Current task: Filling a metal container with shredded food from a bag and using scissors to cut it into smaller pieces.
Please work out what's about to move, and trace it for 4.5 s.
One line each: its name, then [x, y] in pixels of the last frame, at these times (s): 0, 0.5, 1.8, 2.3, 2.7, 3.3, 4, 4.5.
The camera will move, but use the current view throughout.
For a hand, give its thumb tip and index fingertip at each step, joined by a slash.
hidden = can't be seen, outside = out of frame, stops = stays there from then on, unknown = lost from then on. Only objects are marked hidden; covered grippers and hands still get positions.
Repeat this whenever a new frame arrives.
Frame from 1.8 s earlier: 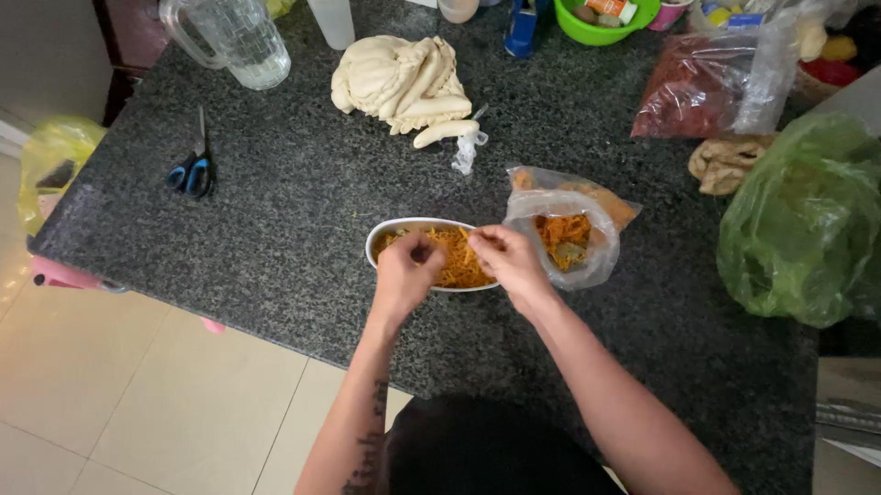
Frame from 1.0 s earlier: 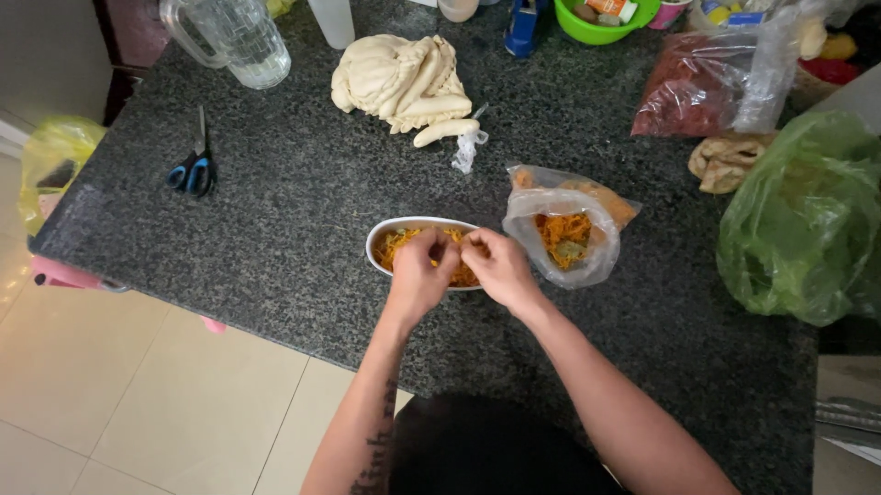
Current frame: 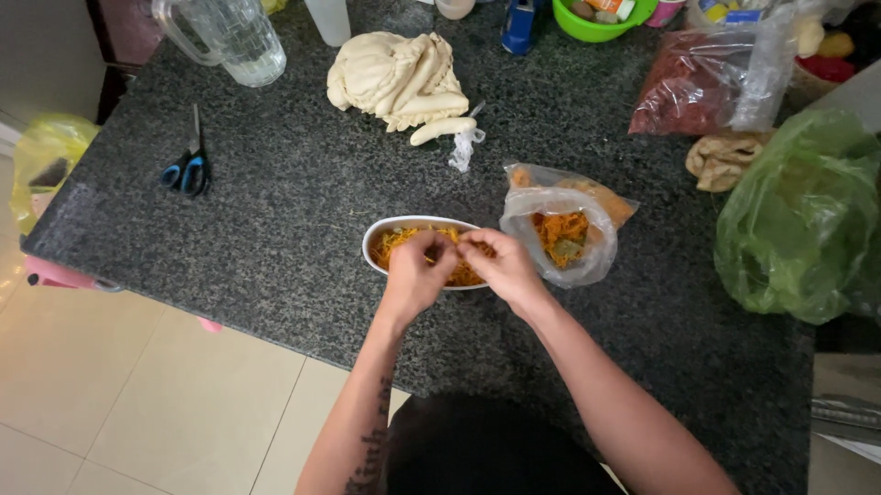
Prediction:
clump of orange shredded food: [460, 246] [461, 240] [461, 249] [480, 239] [463, 240] [460, 243] [479, 238] [461, 241]
left hand: [454, 249]/[452, 252] [445, 245]/[444, 255] [451, 251]/[452, 253] [408, 237]/[417, 245] [450, 248]/[447, 248] [453, 248]/[452, 249] [440, 252]/[435, 250] [454, 249]/[451, 253]
right hand: [460, 248]/[459, 236] [465, 242]/[462, 243] [456, 255]/[457, 255] [473, 238]/[472, 241] [468, 243]/[464, 237] [460, 247]/[460, 236] [481, 235]/[475, 234] [461, 249]/[460, 243]

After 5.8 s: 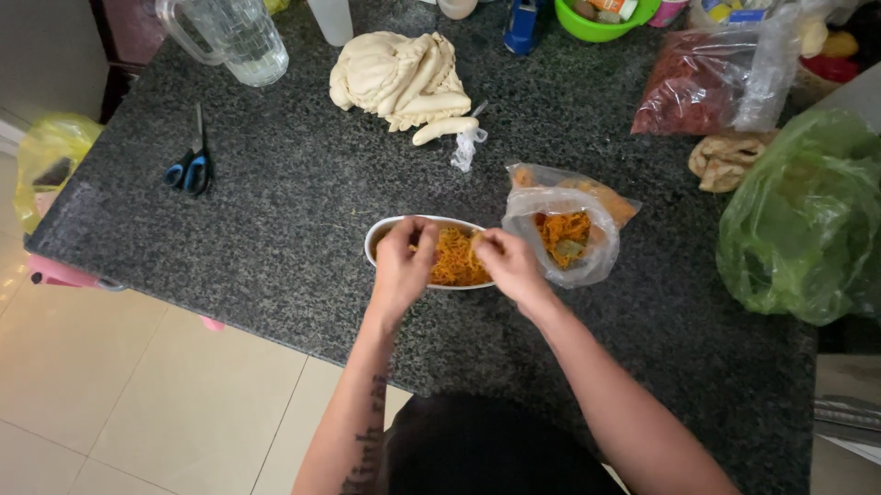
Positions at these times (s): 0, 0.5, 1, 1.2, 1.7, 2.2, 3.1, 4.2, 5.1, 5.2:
left hand: [431, 227]/[436, 234] [462, 253]/[460, 252] [460, 258]/[454, 258] [449, 249]/[448, 249] [443, 253]/[441, 254] [465, 255]/[461, 254] [454, 240]/[452, 244] [446, 257]/[447, 258] [446, 248]/[446, 251] [446, 247]/[447, 250]
right hand: [476, 247]/[471, 248] [472, 238]/[468, 238] [465, 241]/[464, 243] [475, 234]/[473, 238] [487, 223]/[489, 225] [471, 235]/[471, 235] [462, 247]/[458, 250] [471, 244]/[461, 232] [459, 241]/[456, 244] [461, 240]/[458, 245]

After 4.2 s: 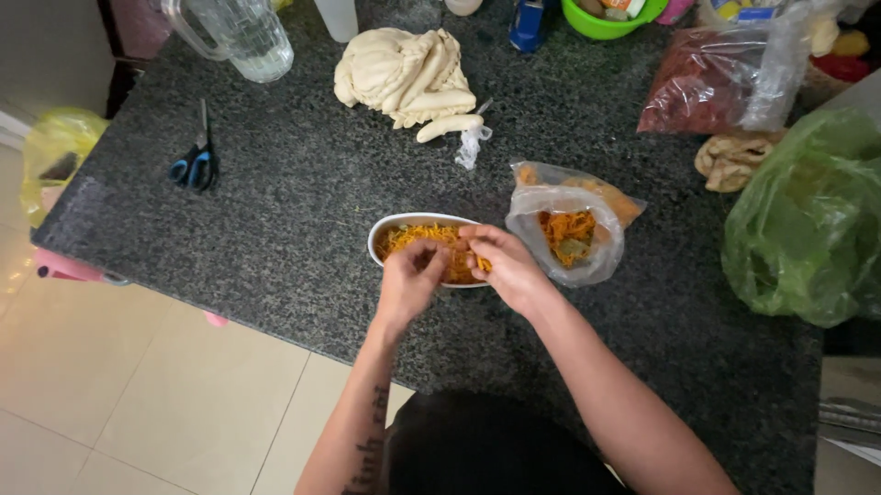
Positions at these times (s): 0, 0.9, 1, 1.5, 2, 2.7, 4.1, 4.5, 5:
clump of orange shredded food: [479, 258] [463, 248] [464, 248] [459, 249] [457, 249] [480, 241] [473, 259] [461, 254] [465, 254]
left hand: [446, 255]/[448, 256] [446, 246]/[447, 249] [447, 245]/[448, 248] [452, 250]/[448, 254] [449, 261]/[447, 259] [418, 244]/[423, 243] [449, 256]/[450, 251] [445, 252]/[444, 246] [449, 248]/[448, 247]
right hand: [472, 242]/[462, 231] [460, 239]/[457, 242] [462, 238]/[459, 243] [460, 244]/[452, 252] [456, 256]/[456, 247] [477, 245]/[473, 247] [468, 246]/[460, 234] [458, 244]/[459, 242] [461, 238]/[458, 245]

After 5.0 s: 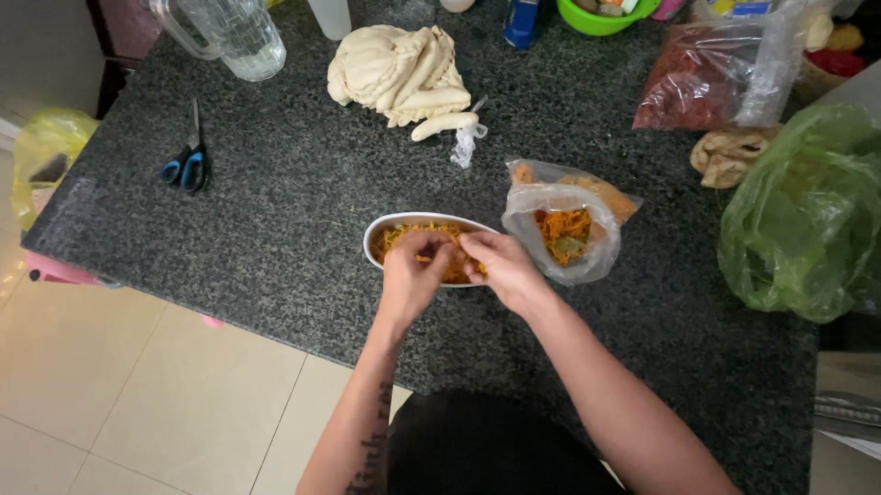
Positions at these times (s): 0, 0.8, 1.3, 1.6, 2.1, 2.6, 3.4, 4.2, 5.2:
clump of orange shredded food: [464, 252] [456, 247] [470, 242] [460, 245] [458, 246] [474, 243] [477, 240] [456, 245] [478, 259]
left hand: [448, 245]/[447, 245] [450, 253]/[446, 256] [416, 240]/[427, 255] [453, 251]/[449, 248] [450, 255]/[450, 252] [443, 254]/[439, 247] [436, 251]/[441, 257] [452, 249]/[449, 252] [436, 259]/[441, 245]
right hand: [461, 236]/[457, 243] [455, 252]/[454, 242] [469, 241]/[466, 241] [461, 248]/[460, 243] [454, 249]/[458, 242] [471, 241]/[470, 241] [476, 233]/[472, 232] [455, 250]/[455, 241] [472, 245]/[456, 237]

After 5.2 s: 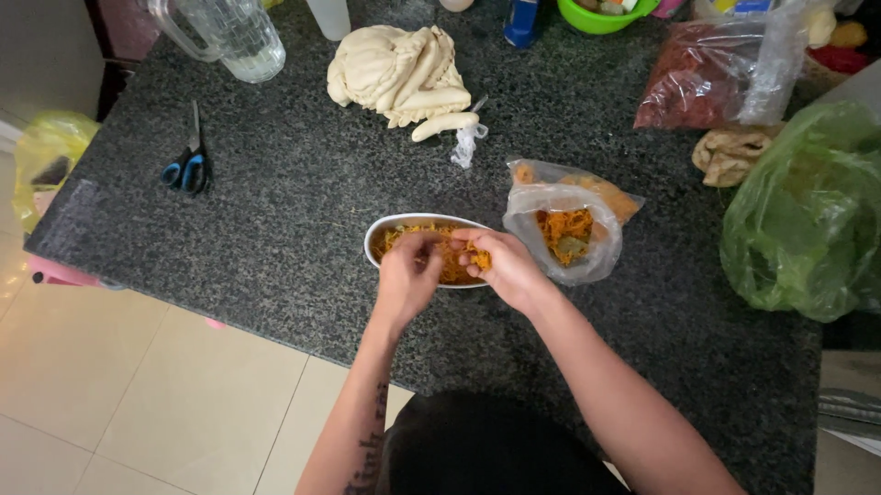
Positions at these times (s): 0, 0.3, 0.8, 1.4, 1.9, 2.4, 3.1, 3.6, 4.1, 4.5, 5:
clump of orange shredded food: [478, 257] [474, 258] [468, 254] [460, 250] [465, 254] [470, 246] [464, 254] [471, 247] [480, 261] [465, 257] [457, 250]
left hand: [436, 258]/[441, 244] [452, 269]/[460, 242] [446, 246]/[443, 244] [448, 247]/[448, 243] [452, 250]/[451, 248] [420, 242]/[414, 237] [457, 251]/[458, 246] [434, 251]/[430, 246] [468, 261]/[468, 243] [452, 248]/[455, 249] [446, 245]/[446, 247]

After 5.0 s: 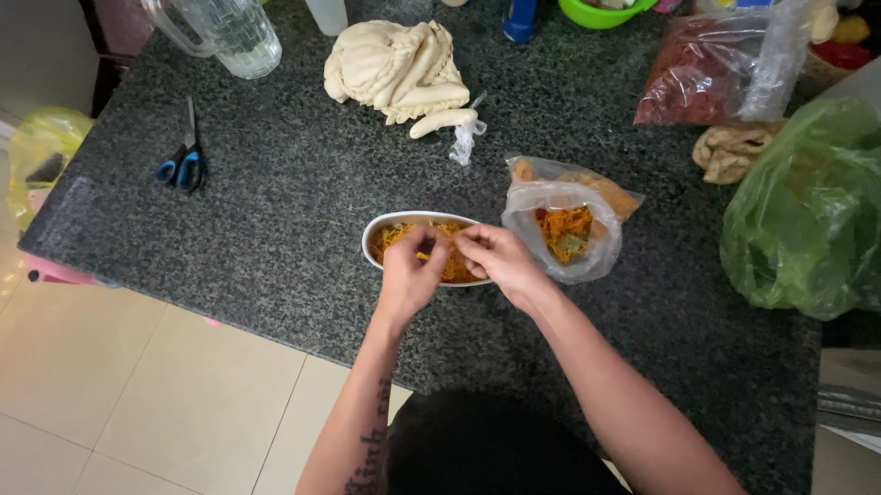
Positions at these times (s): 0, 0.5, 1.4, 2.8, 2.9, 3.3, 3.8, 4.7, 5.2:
clump of orange shredded food: [456, 247] [453, 242] [472, 239] [455, 249] [456, 249] [471, 241] [473, 253] [450, 247] [450, 243]
left hand: [445, 242]/[445, 245] [439, 235]/[443, 245] [424, 236]/[425, 241] [445, 246]/[444, 247] [449, 247]/[441, 247] [422, 247]/[420, 242] [476, 266]/[468, 251] [445, 242]/[447, 236] [445, 238]/[441, 240]
right hand: [456, 242]/[453, 241] [453, 240]/[451, 235] [471, 234]/[467, 235] [455, 240]/[451, 257] [454, 237]/[453, 258] [448, 249]/[463, 243] [473, 218]/[451, 225] [453, 247]/[454, 225] [452, 245]/[453, 228]

